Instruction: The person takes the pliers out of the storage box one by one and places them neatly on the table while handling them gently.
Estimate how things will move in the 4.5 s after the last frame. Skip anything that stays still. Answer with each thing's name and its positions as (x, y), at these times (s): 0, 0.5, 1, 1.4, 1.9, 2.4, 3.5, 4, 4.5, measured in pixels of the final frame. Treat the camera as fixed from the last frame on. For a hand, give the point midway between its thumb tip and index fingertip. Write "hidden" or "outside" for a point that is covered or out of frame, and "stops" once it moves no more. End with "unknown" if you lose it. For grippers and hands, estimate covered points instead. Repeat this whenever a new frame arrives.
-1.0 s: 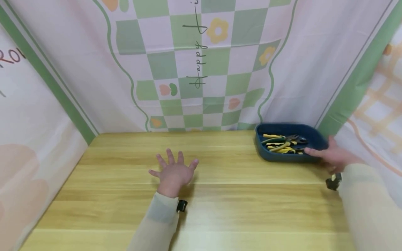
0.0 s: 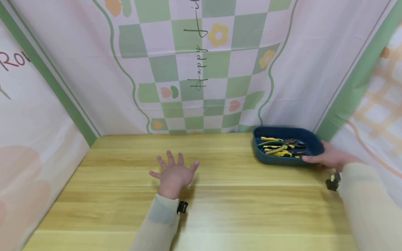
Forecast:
dark blue storage box: (288, 146) (287, 146) (287, 146) (287, 146) (283, 147) (278, 147) (263, 148) (255, 149) (249, 150)
right hand: (321, 149) (319, 149) (319, 149) (320, 149) (316, 150) (311, 149) (296, 150) (288, 150) (281, 151)

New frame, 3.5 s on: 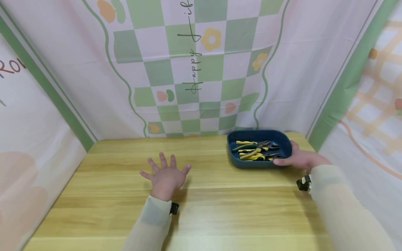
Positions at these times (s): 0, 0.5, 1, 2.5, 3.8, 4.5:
dark blue storage box: (259, 149) (251, 150) (245, 151) (227, 158) (229, 159) (225, 161)
right hand: (291, 150) (284, 151) (277, 151) (260, 158) (262, 157) (260, 160)

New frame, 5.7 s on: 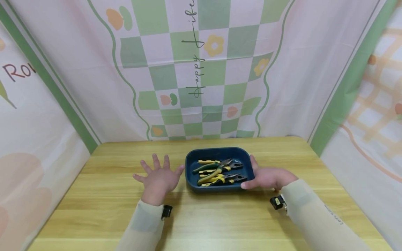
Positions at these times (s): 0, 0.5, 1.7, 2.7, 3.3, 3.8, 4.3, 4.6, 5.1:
green and yellow handled pliers: (213, 169) (213, 169) (213, 169) (213, 169) (217, 166) (217, 166) (214, 156) (214, 149) (201, 140)
left hand: (183, 161) (184, 153) (210, 156) (212, 170) (210, 172) (208, 171) (206, 167) (208, 163) (197, 154)

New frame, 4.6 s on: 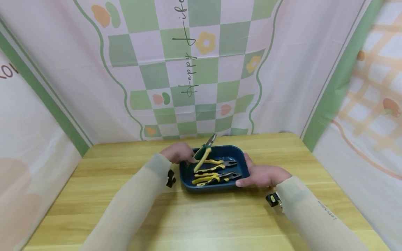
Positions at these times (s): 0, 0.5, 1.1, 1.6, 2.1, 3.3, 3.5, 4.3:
green and yellow handled pliers: (203, 151) (190, 142) (169, 145) (157, 161) (152, 169) (150, 171) (148, 172) (130, 175)
left hand: (202, 162) (191, 153) (171, 157) (156, 170) (153, 177) (160, 174) (157, 174) (139, 176)

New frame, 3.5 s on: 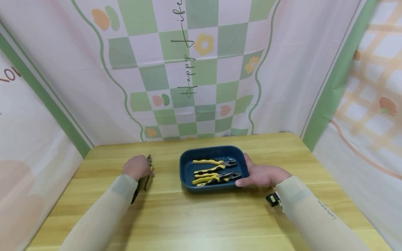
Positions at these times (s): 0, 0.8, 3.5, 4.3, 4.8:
green and yellow handled pliers: (149, 172) (131, 176) hidden (97, 189) (92, 191)
left hand: (157, 174) (140, 177) unknown

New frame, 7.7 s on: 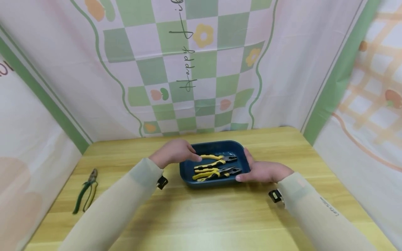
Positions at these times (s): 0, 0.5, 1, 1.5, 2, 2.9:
yellow needle-nose pliers: (210, 172) (210, 172) (210, 172) (212, 172) (213, 171) (214, 164)
left hand: (206, 160) (211, 169) (209, 174) (208, 172) (216, 172) (208, 163)

